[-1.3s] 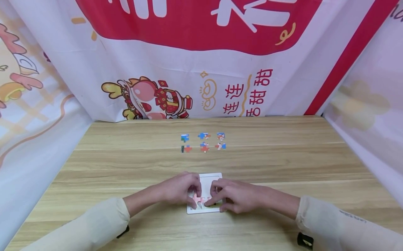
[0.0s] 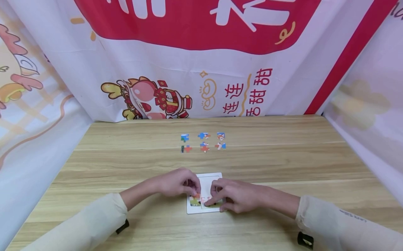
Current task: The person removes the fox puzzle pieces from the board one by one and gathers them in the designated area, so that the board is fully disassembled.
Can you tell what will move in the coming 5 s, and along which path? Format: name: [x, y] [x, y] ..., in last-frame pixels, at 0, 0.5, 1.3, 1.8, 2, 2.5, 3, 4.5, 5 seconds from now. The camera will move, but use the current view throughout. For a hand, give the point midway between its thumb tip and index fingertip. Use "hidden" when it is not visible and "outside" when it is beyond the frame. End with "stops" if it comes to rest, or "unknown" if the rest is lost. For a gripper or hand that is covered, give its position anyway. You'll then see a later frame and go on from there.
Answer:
orange and yellow-green corner puzzle piece: [195, 200] [193, 188] [187, 170] [184, 162] stops
left hand: [195, 194] [193, 182] [186, 165] [183, 158] [182, 158] [183, 157] [183, 157] [196, 183] [203, 199]

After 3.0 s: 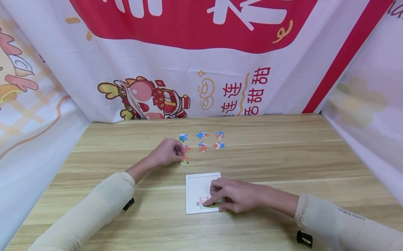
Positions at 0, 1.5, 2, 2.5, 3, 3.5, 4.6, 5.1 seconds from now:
left hand: [182, 157] [195, 183] [202, 199] stops

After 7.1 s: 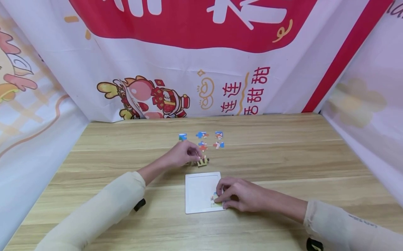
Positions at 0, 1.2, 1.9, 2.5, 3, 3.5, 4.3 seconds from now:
left hand: [198, 158] [199, 155] [200, 156] [198, 163] [196, 181] [194, 185] [194, 185]

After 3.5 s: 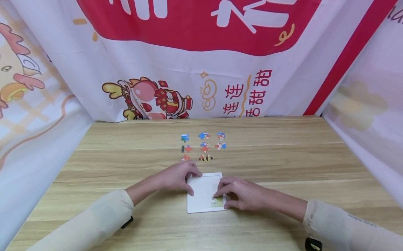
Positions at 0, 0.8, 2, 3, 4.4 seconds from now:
green and blue corner puzzle piece: [217, 202] [217, 201] [217, 199] [222, 165] [222, 156]
right hand: [215, 202] [213, 200] [212, 196] [220, 162] [219, 153]

